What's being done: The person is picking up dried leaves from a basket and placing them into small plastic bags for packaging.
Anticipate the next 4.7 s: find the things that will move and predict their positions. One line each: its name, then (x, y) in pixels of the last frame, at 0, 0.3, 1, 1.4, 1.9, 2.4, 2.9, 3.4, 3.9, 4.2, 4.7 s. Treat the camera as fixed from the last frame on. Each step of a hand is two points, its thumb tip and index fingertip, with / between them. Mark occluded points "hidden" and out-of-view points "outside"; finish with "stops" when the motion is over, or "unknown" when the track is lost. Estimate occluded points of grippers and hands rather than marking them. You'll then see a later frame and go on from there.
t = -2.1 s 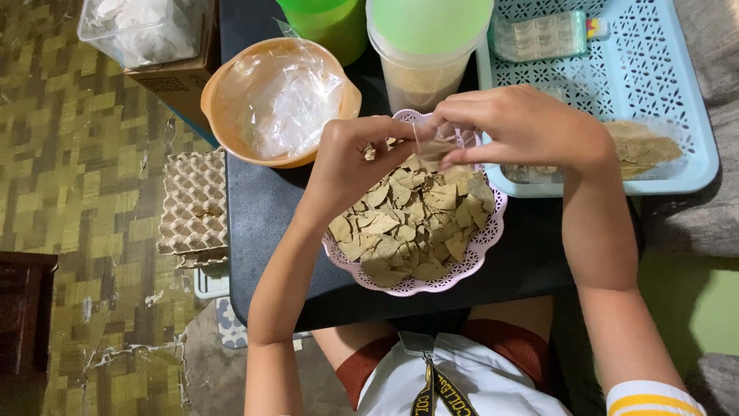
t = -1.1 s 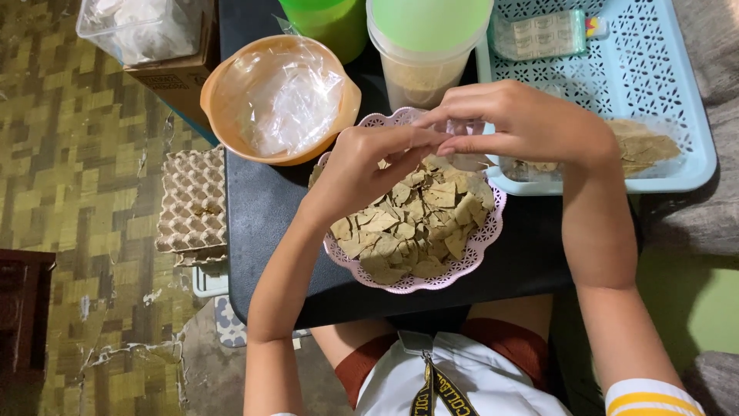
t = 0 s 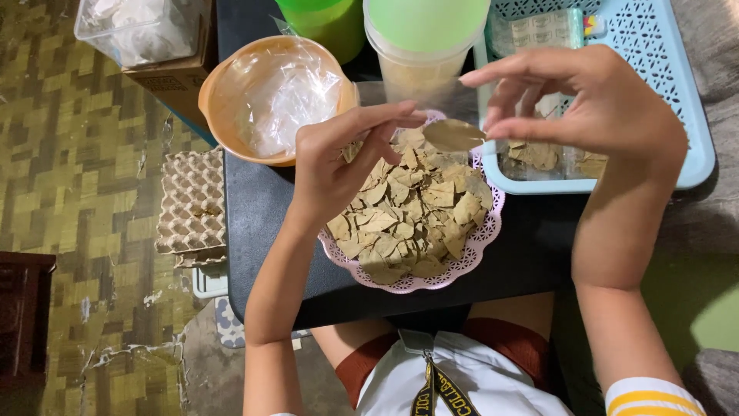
small clear plastic bag: (430, 111) (432, 117) (449, 125) (454, 128) (449, 124) (452, 136) (458, 138) (461, 138) (499, 128) (576, 141) (611, 137)
small dried bay leaf: (453, 136) (451, 142) (442, 157) (443, 157) (435, 153) (434, 164) (439, 171) (433, 173) (418, 169) (426, 172) (415, 154)
left hand: (391, 126)/(409, 104) (397, 143)/(409, 118) (426, 175)/(418, 168) (432, 162)/(438, 159) (426, 159)/(431, 160) (429, 170)/(426, 169) (434, 175)/(428, 177) (429, 180)/(417, 183) (421, 180)/(425, 175) (433, 181)/(430, 183) (449, 192)/(472, 184)
right hand: (492, 138)/(466, 84) (490, 141)/(468, 82) (484, 154)/(484, 72) (484, 152)/(482, 81) (483, 138)/(483, 95) (483, 147)/(485, 108) (486, 152)/(490, 111) (493, 147)/(496, 107) (560, 120)/(551, 78) (647, 73)/(634, 43) (583, 47)/(583, 53)

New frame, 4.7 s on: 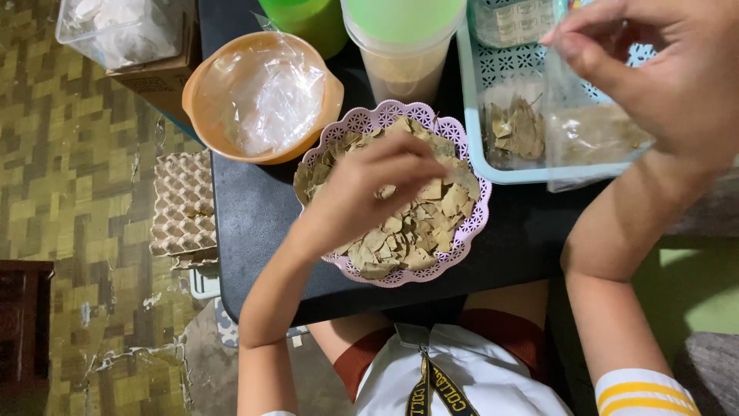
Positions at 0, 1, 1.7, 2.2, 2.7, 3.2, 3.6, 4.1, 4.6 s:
small clear plastic bag: (589, 121) (448, 63) (402, 74) (385, 92) (392, 83) (397, 80) (383, 78) (386, 100) (408, 110)
small dried bay leaf: (389, 145) (366, 109) (386, 97) (386, 102) (406, 81) (408, 88) (401, 76) (397, 110) (418, 119)
left hand: (427, 183)/(449, 175) (355, 123)/(352, 126) (369, 110)/(379, 118) (372, 116)/(374, 99) (373, 114)/(374, 97) (370, 117)/(388, 92) (358, 119)/(376, 95) (354, 118)/(392, 98) (381, 131)/(407, 107)
right hand: (557, 30)/(557, 36) (481, 41)/(485, 22) (426, 36)/(422, 44) (390, 95)/(380, 91) (384, 100)/(379, 95) (381, 101)/(378, 105) (415, 49)/(423, 52) (406, 116)/(391, 105) (433, 121)/(426, 132)

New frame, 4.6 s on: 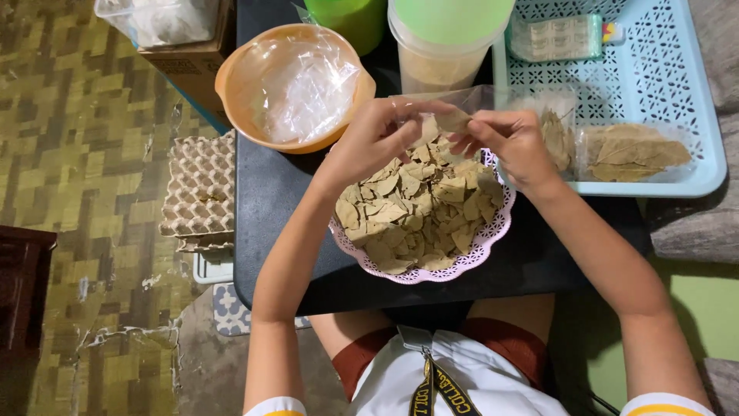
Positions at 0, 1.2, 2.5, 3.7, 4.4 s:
small clear plastic bag: (448, 110) (460, 123) (465, 118) (468, 111) (471, 110)
small dried bay leaf: (454, 120) (469, 129) (484, 128) (486, 126) (489, 124)
left hand: (422, 126)/(451, 106) (429, 134)/(463, 122) (416, 152)/(450, 129) (403, 140)/(409, 124) (440, 210)/(436, 210)
right hand: (469, 123)/(459, 134) (475, 131)/(465, 125) (489, 101)/(479, 98) (497, 98)/(486, 101) (502, 95)/(491, 95)

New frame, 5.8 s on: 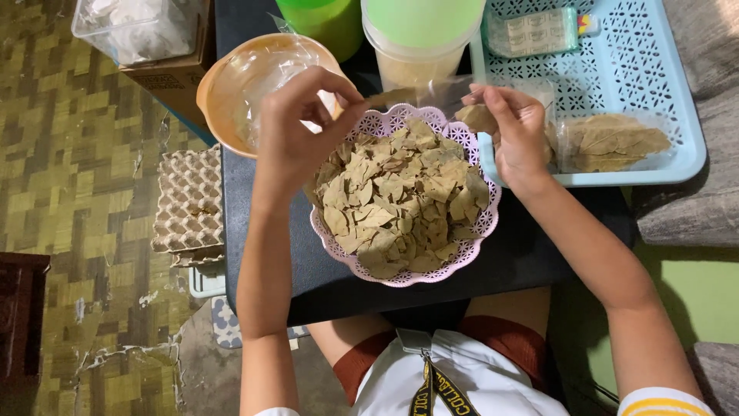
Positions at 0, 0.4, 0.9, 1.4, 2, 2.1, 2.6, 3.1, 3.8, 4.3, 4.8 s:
small clear plastic bag: (460, 101) (460, 102) (450, 114) (451, 124) (454, 126) (454, 126) (452, 119) (456, 126) (458, 129) (458, 129) (451, 115)
small dried bay leaf: (475, 117) (475, 117) (464, 130) (459, 138) (457, 139) (457, 139) (461, 135) (461, 140) (463, 143) (465, 143) (464, 133)
long oval dried bay leaf: (388, 98) (389, 99) (426, 110) (447, 116) (456, 117) (457, 116) (462, 111) (460, 115) (461, 119) (463, 118) (466, 108)
left hand: (362, 104)/(358, 103) (371, 105)/(362, 101) (406, 114)/(397, 108) (419, 127)/(419, 119) (422, 125)/(419, 117) (427, 127)/(421, 120) (407, 100)/(427, 128) (433, 145)/(433, 137) (437, 153)/(425, 156) (436, 148)/(425, 158) (412, 122)/(414, 132)
right hand: (485, 95)/(479, 90) (490, 95)/(483, 92) (473, 106)/(466, 104) (453, 113)/(452, 114) (452, 118)/(450, 117) (453, 117)/(453, 116) (462, 107)/(459, 108) (463, 112)/(459, 116) (459, 114)/(460, 122) (458, 111)/(457, 118) (469, 104)/(465, 104)

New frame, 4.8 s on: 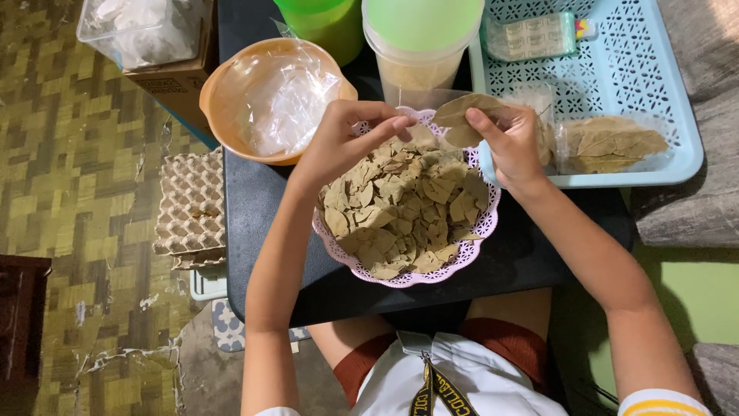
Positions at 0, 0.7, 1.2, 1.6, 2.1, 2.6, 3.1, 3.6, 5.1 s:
torn dried bay leaf: hidden hidden hidden (401, 171) (363, 78) (405, 102) (419, 114) (425, 118) (436, 131)
left hand: (412, 124)/(414, 134) (384, 225)/(396, 211) (392, 218)/(403, 212) (388, 161)/(399, 152) (335, 72)/(337, 74) (381, 102)/(382, 93) (398, 121)/(397, 114) (406, 118)/(412, 111) (427, 132)/(426, 128)
right hand: (468, 106)/(464, 106) (463, 95)/(471, 116) (465, 98)/(470, 113) (468, 96)/(472, 113) (472, 107)/(469, 100) (467, 109)/(465, 105) (461, 119)/(461, 118) (451, 119)/(445, 122) (447, 127)/(443, 129)

